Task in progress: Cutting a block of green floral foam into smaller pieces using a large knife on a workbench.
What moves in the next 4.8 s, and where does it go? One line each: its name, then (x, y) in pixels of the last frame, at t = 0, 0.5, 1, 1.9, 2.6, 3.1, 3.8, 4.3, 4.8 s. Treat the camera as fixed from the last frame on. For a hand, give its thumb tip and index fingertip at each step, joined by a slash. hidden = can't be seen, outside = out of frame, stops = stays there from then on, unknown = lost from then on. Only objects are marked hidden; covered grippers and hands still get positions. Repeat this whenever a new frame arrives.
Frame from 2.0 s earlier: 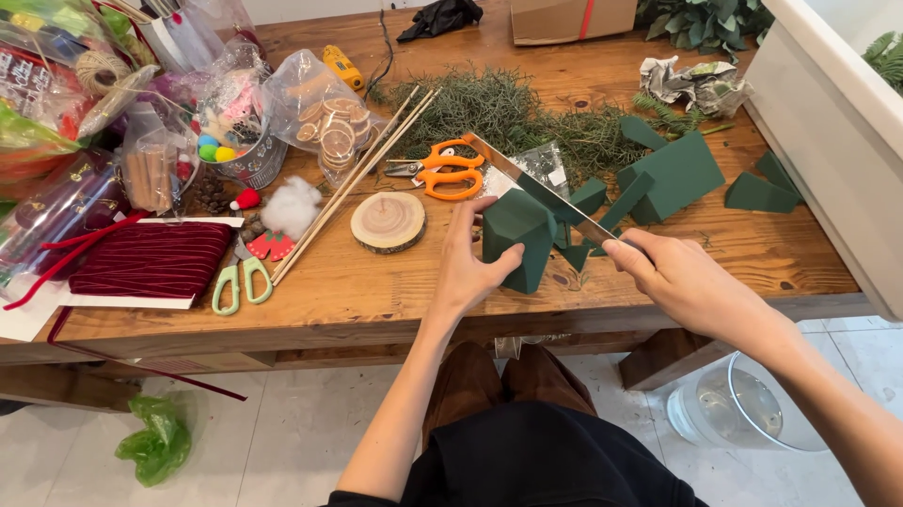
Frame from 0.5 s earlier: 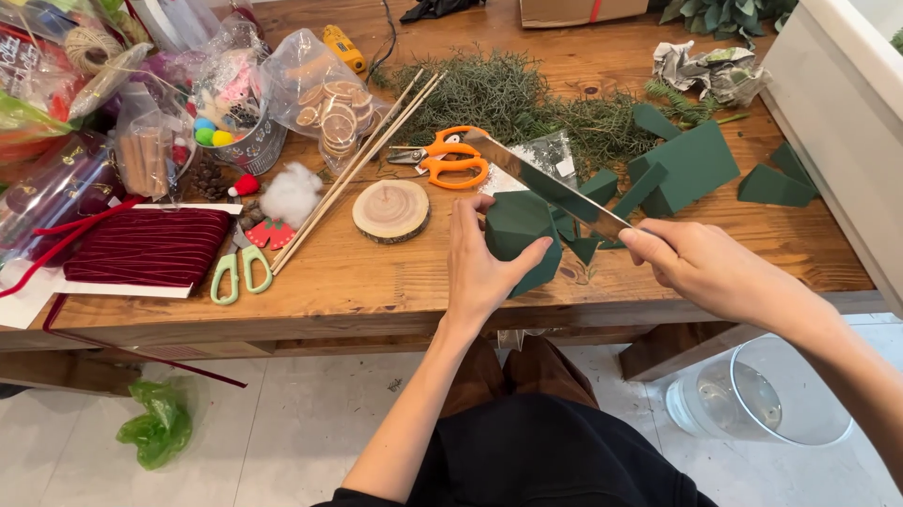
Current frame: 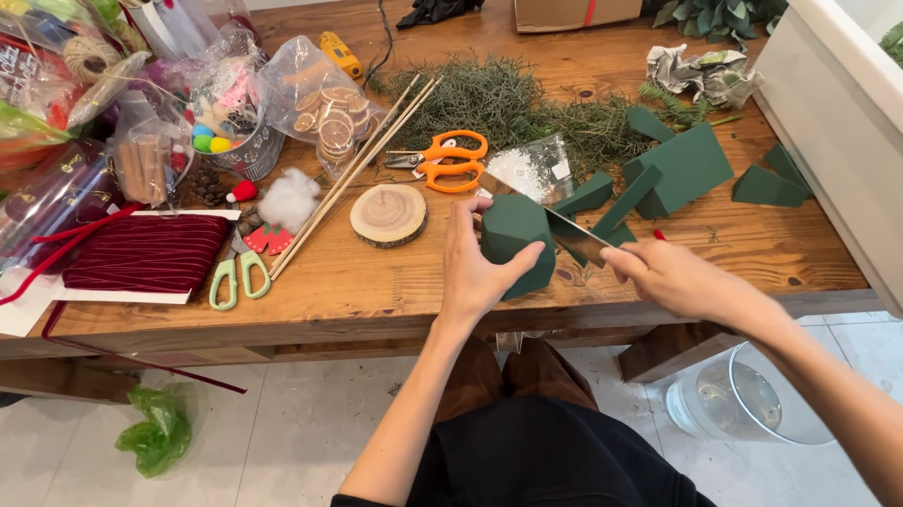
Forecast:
faceted green floral foam block: (518, 244) (504, 242) stops
large knife with wooden handle: (571, 237) (578, 203) (567, 213) (559, 207) (551, 209) (557, 249) (545, 204) (539, 217) (548, 235)
left hand: (537, 246)/(492, 209) (528, 249)/(487, 202) (526, 249)/(488, 202) (507, 244)/(482, 209) (504, 245)/(482, 206) (490, 244)/(484, 193) (505, 241)/(484, 191) (512, 248)/(482, 190) (507, 254)/(483, 194)
right hand: (606, 250)/(626, 288) (625, 234)/(640, 277) (610, 233)/(634, 277) (608, 234)/(633, 274) (598, 227)/(621, 269) (580, 252)/(600, 285) (590, 229)/(610, 274) (572, 235)/(588, 270) (559, 249)/(574, 283)

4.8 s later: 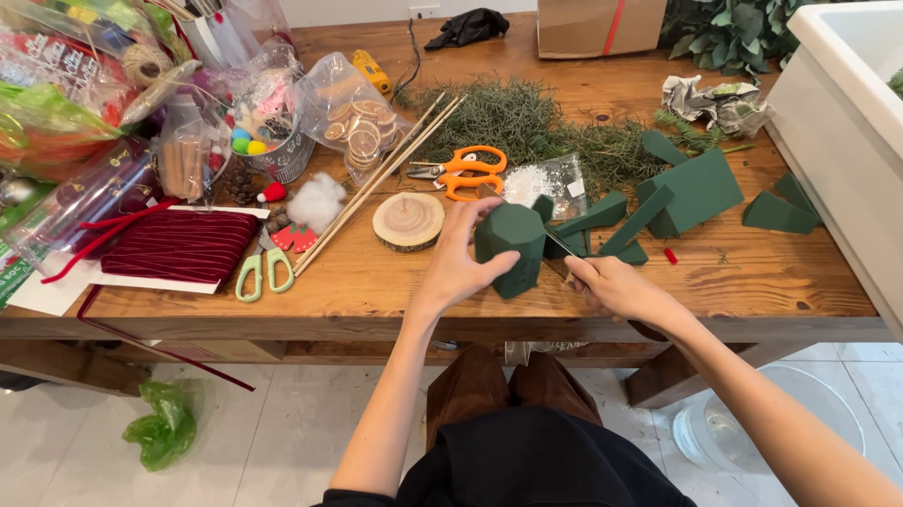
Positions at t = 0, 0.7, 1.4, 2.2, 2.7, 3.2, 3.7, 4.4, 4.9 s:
faceted green floral foam block: (511, 248) (514, 248) (512, 250) (503, 259) (491, 261) (489, 252) (489, 251) (486, 253) (480, 251)
large knife with wooden handle: (559, 248) (564, 209) (555, 218) (551, 247) (569, 208) (545, 232) (540, 253) (568, 235) (569, 231)
left hand: (519, 260)/(499, 204) (529, 255)/(503, 206) (526, 258)/(499, 214) (535, 253)/(478, 203) (510, 277)/(496, 218) (519, 249)/(471, 209) (518, 248)/(470, 209) (515, 214)/(467, 201) (490, 262)/(474, 201)
right hand: (568, 262)/(582, 295) (606, 228)/(607, 274) (595, 232)/(611, 268) (573, 257)/(585, 293) (604, 226)/(594, 266) (581, 252)/(592, 293) (570, 269)/(584, 305) (598, 252)/(600, 296) (602, 251)/(599, 291)

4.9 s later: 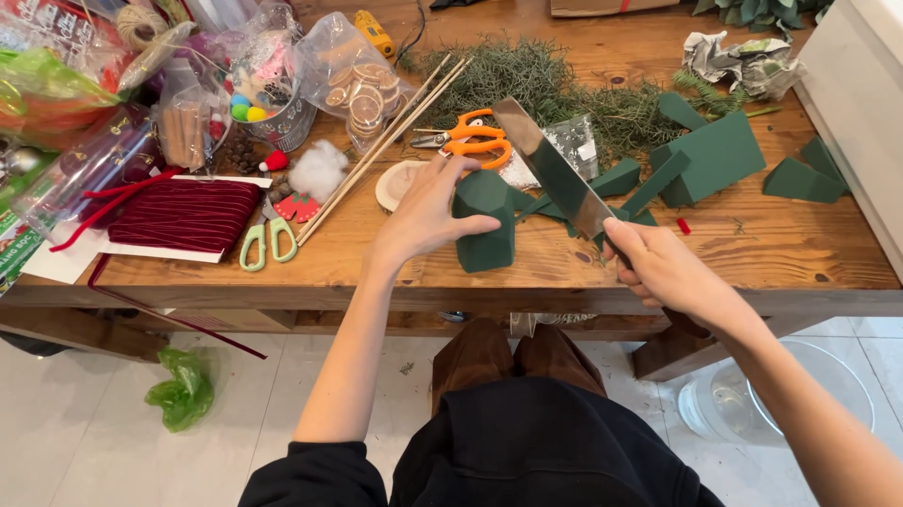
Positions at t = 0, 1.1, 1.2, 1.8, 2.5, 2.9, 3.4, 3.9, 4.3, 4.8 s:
faceted green floral foam block: (484, 220) (495, 219) (494, 219) (494, 218) (493, 218) (395, 155) (398, 157) (398, 155) (447, 195) (482, 214)
large knife with wooden handle: (577, 199) (547, 187) (551, 182) (541, 185) (544, 232) (541, 226) (545, 225) (549, 221) (572, 198) (592, 182)
left hand: (495, 231)/(479, 168) (503, 219)/(488, 171) (499, 218)/(490, 173) (497, 220)/(489, 173) (511, 224)/(486, 167) (403, 150)/(397, 105) (404, 154)/(401, 108) (403, 153)/(402, 99) (468, 181)/(441, 142) (463, 234)/(511, 166)
right hand: (611, 219)/(607, 262) (583, 215)/(592, 257) (589, 206)/(596, 249) (577, 209)/(590, 249) (564, 245)/(572, 277) (567, 254)/(569, 267) (575, 258)/(595, 268) (576, 256)/(595, 266) (593, 224)/(602, 253) (620, 197)/(602, 242)

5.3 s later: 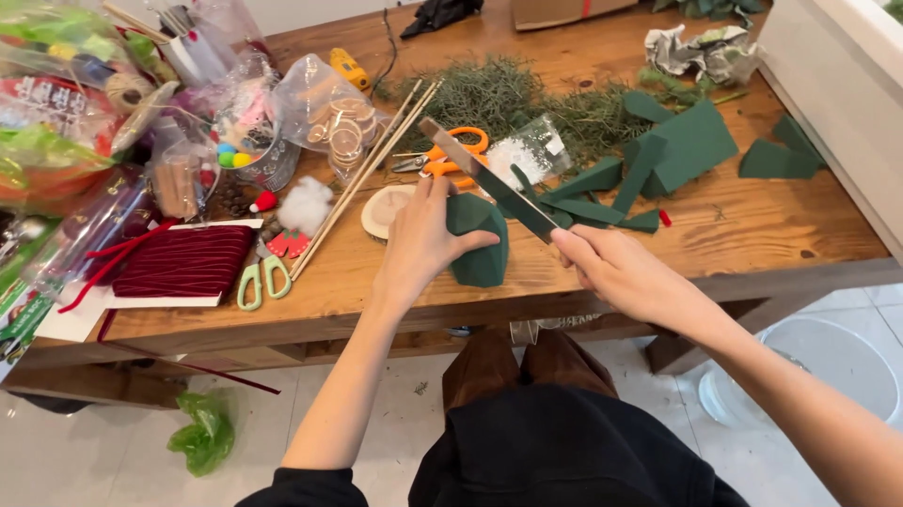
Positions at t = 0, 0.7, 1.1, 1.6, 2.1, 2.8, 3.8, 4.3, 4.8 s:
large knife with wooden handle: (519, 207) (502, 208) (500, 209) (508, 220) (530, 223) (511, 223) (543, 221) (515, 216) (508, 228)
left hand: (499, 247)/(457, 199) (504, 245)/(451, 206) (502, 245)/(451, 205) (503, 241)/(452, 205) (504, 242)/(452, 205) (502, 240)/(451, 204) (498, 278)/(482, 188) (482, 259)/(458, 201) (481, 258)/(453, 205)
right hand: (560, 234)/(569, 271) (541, 229)/(567, 269) (535, 224)/(564, 267) (539, 238)/(560, 274) (554, 237)/(569, 275) (546, 243)/(560, 274) (570, 233)/(573, 272) (548, 235)/(557, 274) (540, 247)/(556, 283)

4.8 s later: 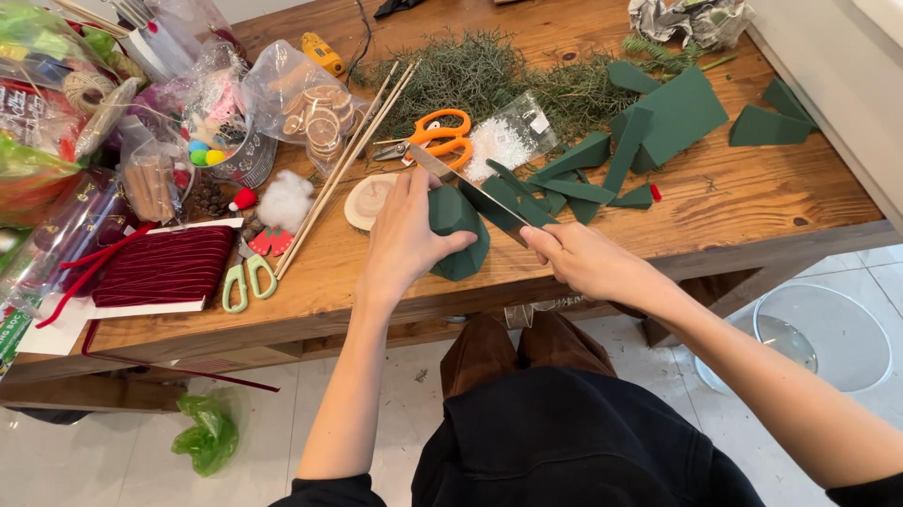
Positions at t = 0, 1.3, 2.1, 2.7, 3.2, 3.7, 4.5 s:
faceted green floral foam block: (457, 231) (359, 173) (352, 179) (348, 196) (430, 230) (436, 218) (407, 206)
large knife with wooden handle: (494, 210) (495, 212) (531, 193) (541, 186) (545, 201) stops
round wood slice: (375, 201) (375, 201) (375, 201) (378, 220) (449, 253) (449, 241) (433, 233)
left hand: (468, 243)/(436, 189) (382, 171)/(346, 125) (365, 220)/(298, 163) (396, 240)/(301, 196) (477, 276)/(371, 230) (370, 217)/(362, 188) (435, 252)/(348, 186)
right hand: (528, 228)/(547, 264) (519, 241)/(548, 248) (556, 221)/(587, 201) (569, 201)/(595, 181) (488, 282)/(500, 212) (428, 288)/(468, 180) (431, 272)/(451, 170)

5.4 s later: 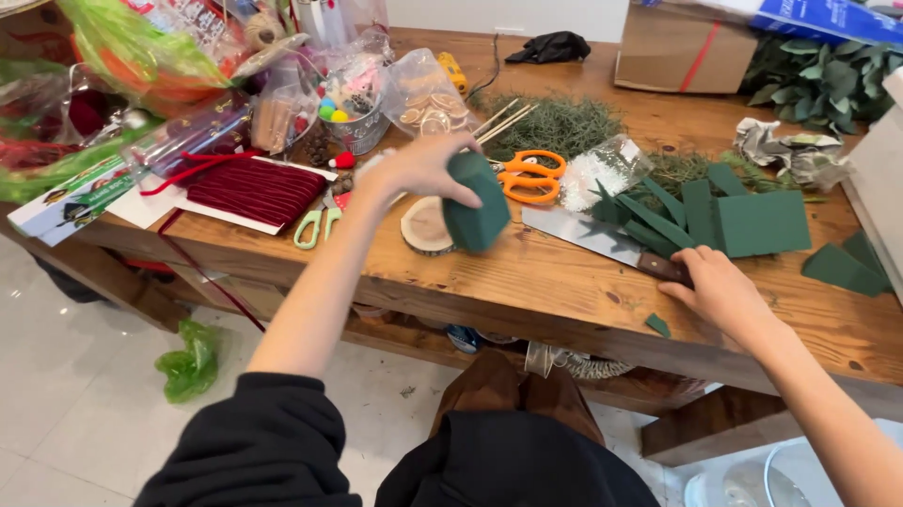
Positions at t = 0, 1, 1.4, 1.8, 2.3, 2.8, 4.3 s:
faceted green floral foam block: (474, 201) (524, 237) stops
large knife with wooden handle: (621, 249) (613, 252) (604, 259) (617, 242) (596, 252) (598, 241) (617, 216)
left hand: (479, 204)/(482, 157) (535, 255)/(520, 197) (537, 254)/(521, 198) (535, 254)/(517, 195) (539, 254)/(524, 202) (538, 252)/(521, 198) (539, 256)/(528, 187)
right hand: (662, 287)/(678, 263) (619, 279)/(603, 304) (610, 284)/(597, 313) (625, 258)/(601, 281) (605, 271)/(589, 297) (612, 256)/(591, 283) (645, 248)/(624, 275)

